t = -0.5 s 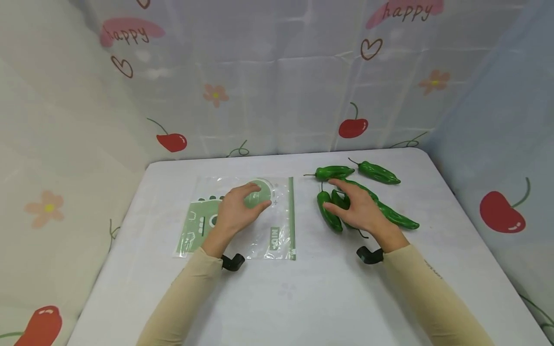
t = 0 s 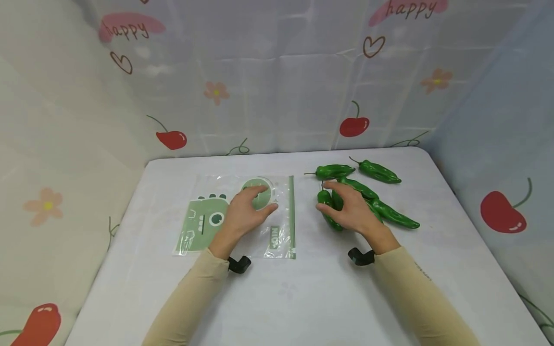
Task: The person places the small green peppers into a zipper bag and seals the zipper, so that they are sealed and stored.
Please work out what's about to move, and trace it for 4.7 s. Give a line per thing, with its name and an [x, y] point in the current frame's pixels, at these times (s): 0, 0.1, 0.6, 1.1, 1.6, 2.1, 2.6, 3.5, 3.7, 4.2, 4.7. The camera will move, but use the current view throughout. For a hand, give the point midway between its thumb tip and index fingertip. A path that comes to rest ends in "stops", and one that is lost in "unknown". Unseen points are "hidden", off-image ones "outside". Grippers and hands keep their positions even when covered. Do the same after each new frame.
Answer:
left hand: [274, 197] [275, 197] [283, 201] [290, 206] [296, 209] [295, 212] [294, 215] [292, 215] stops
right hand: [322, 197] [320, 197] [314, 199] [306, 202] [299, 206] [298, 208] [298, 208] [295, 210] stops

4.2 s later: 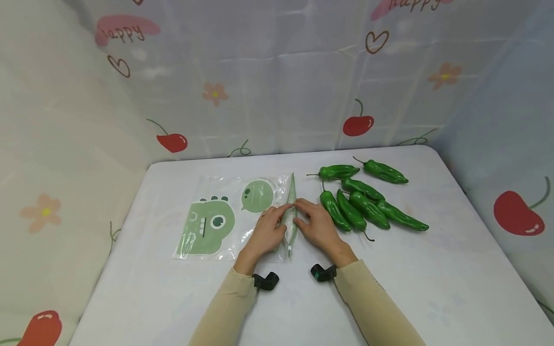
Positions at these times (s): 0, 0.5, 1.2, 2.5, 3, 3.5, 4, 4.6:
left hand: [289, 214] [291, 216] [285, 213] [284, 212] [279, 210] [272, 210] [268, 209] [274, 210]

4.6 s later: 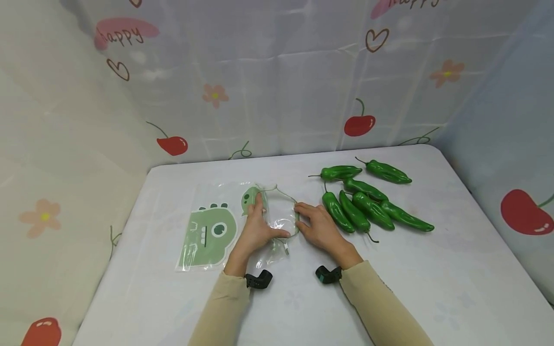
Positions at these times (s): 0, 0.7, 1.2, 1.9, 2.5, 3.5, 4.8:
right hand: [297, 215] [296, 213] [301, 206] [335, 207] [372, 205] [416, 216] [418, 223]

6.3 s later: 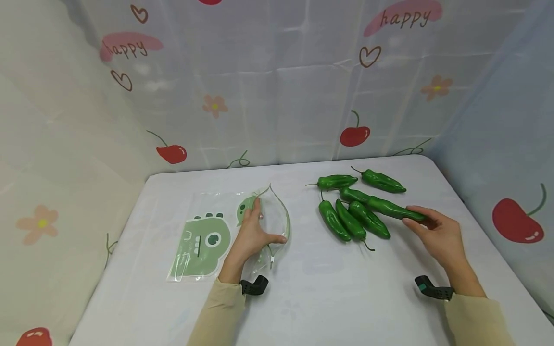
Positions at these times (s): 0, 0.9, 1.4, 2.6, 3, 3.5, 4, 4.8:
long green pepper: [391, 209] [365, 206] [348, 208] [317, 213] [310, 215] [303, 215] [300, 214] [286, 216]
right hand: [409, 214] [379, 211] [362, 211] [328, 215] [320, 216] [313, 216] [309, 215] [299, 214]

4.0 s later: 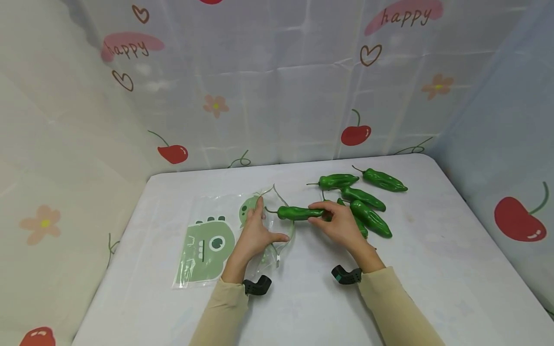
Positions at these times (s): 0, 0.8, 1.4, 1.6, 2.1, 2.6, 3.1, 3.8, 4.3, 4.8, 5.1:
long green pepper: [301, 213] [288, 215] [280, 212] [279, 212] [274, 211] [272, 211] [268, 211] stops
right hand: [311, 214] [300, 214] [300, 206] [299, 208] [294, 209] [294, 208] [287, 208] [282, 211] [289, 210] [304, 210] [317, 209]

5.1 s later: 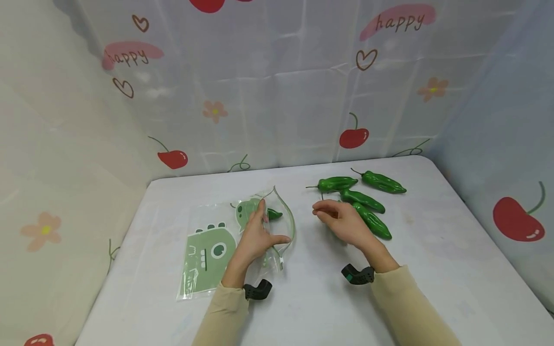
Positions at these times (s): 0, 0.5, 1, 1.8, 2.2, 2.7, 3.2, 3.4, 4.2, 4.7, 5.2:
plump green pepper: [371, 221] [371, 221] [371, 221] [371, 221] [371, 221] [370, 219] [371, 217] [371, 216] [370, 213] [367, 207] [355, 205]
right hand: [317, 212] [338, 212] [359, 211] [377, 216] [375, 220] [375, 223] [376, 222] [376, 221] [375, 216] [375, 211] [362, 206]

